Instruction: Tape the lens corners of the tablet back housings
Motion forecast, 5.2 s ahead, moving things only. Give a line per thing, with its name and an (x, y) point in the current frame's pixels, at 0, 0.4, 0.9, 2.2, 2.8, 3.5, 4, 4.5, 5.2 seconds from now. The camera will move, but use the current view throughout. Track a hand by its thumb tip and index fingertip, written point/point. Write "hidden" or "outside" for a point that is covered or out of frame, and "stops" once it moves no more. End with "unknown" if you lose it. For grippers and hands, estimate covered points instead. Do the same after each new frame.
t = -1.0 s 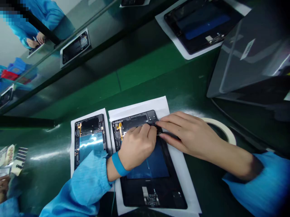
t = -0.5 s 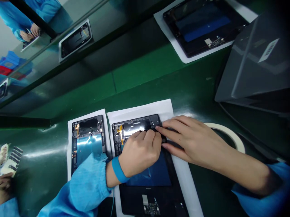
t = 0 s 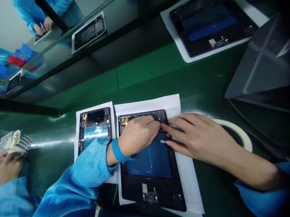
small piece of white tape: (163, 142) (164, 141) (164, 123) (163, 122) (162, 123) (161, 123) (161, 123) (161, 123) hidden
wide piece of white tape: hidden hidden hidden hidden hidden hidden hidden (238, 133) (117, 119)
left hand: (160, 127)/(157, 129) (160, 126)/(158, 128) (160, 125)/(157, 129) (160, 125)/(157, 129) (159, 126)/(157, 130) (153, 121)/(155, 125) (154, 122)/(155, 126) (123, 140)/(122, 127) (124, 138)/(127, 127)
right hand: (167, 139)/(163, 127) (167, 138)/(164, 126) (168, 125)/(165, 118) (167, 123)/(165, 119) (164, 123)/(165, 124) (246, 158)/(249, 148) unknown

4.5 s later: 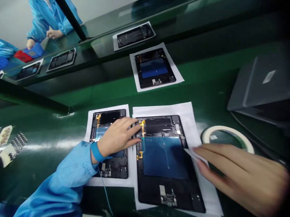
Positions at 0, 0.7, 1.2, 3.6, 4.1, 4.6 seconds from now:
black tablet back housing on white sheet: (154, 68) (154, 68) (154, 68) hidden (166, 154) (166, 154)
wide piece of white tape: (253, 132) (139, 117) (137, 119) hidden hidden hidden
left hand: (140, 139)/(139, 127) (142, 137)/(143, 127) (142, 138)/(143, 128) (91, 143)/(92, 136) (92, 138)/(90, 133) (123, 149)/(125, 137)

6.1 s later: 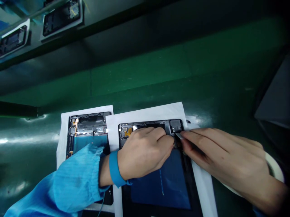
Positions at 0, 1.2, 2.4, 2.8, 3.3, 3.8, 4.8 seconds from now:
left hand: (174, 144)/(168, 145) (175, 144)/(168, 145) (174, 142)/(168, 142) (175, 143)/(169, 143) (174, 144)/(168, 143) (176, 144)/(165, 146) (173, 136)/(168, 140)
right hand: (185, 137)/(182, 138) (181, 138)/(180, 137) (186, 140)/(179, 138) (186, 141)/(180, 140) (187, 141)/(180, 139) (185, 150)/(177, 137) unknown

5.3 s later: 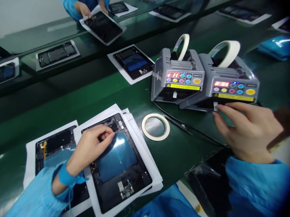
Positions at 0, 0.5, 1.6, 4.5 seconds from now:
black tablet back housing on white sheet: (116, 159) (116, 159) (116, 159) outside
black tablet back housing on white sheet: (134, 61) (134, 61) (134, 61) (99, 90)
wide piece of white tape: (216, 106) hidden (94, 136) hidden
left hand: (112, 133)/(112, 137) (91, 158)/(89, 148) (96, 155)/(96, 140) outside

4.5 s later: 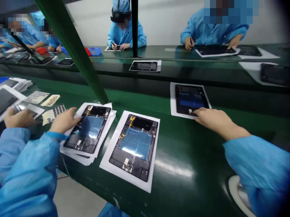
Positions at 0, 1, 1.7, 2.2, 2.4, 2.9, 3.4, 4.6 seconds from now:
black tablet back housing on white sheet: (88, 128) (98, 120) stops
black tablet back housing on white sheet: (191, 100) (202, 164) (207, 164) (204, 172) stops
wide piece of white tape: hidden hidden outside (276, 195) (238, 152) (239, 149) (210, 138) (187, 129)
left hand: (82, 114)/(77, 111) (168, 190)/(169, 190) (192, 196)/(198, 199) (206, 196)/(198, 191) (212, 171)/(202, 165) (232, 155)/(215, 154) (185, 143)/(184, 135) (184, 143)/(184, 137)
right hand: (193, 119)/(194, 114) outside/(200, 204) outside (269, 193)/(259, 185) (237, 154)/(231, 151) (239, 153)/(238, 151) (214, 145)/(213, 139) (191, 133)/(189, 132)

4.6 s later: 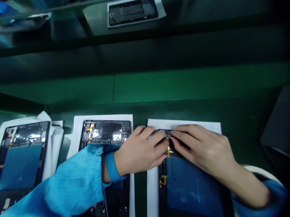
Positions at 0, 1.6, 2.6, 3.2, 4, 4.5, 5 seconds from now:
small piece of white tape: hidden (275, 176) (244, 172) (234, 175) (235, 152) (232, 150) (223, 155)
left hand: (167, 154)/(167, 142) (210, 172)/(196, 161) (223, 156)/(209, 155) (214, 150)/(207, 154) (216, 151)/(205, 154) (218, 151)/(207, 154) (216, 154)/(204, 155)
right hand: (175, 136)/(173, 134) (282, 185)/(269, 172) (236, 167)/(223, 148) (229, 170)/(218, 150) (228, 151)/(233, 146) (225, 151)/(227, 146) (223, 159)/(218, 153)

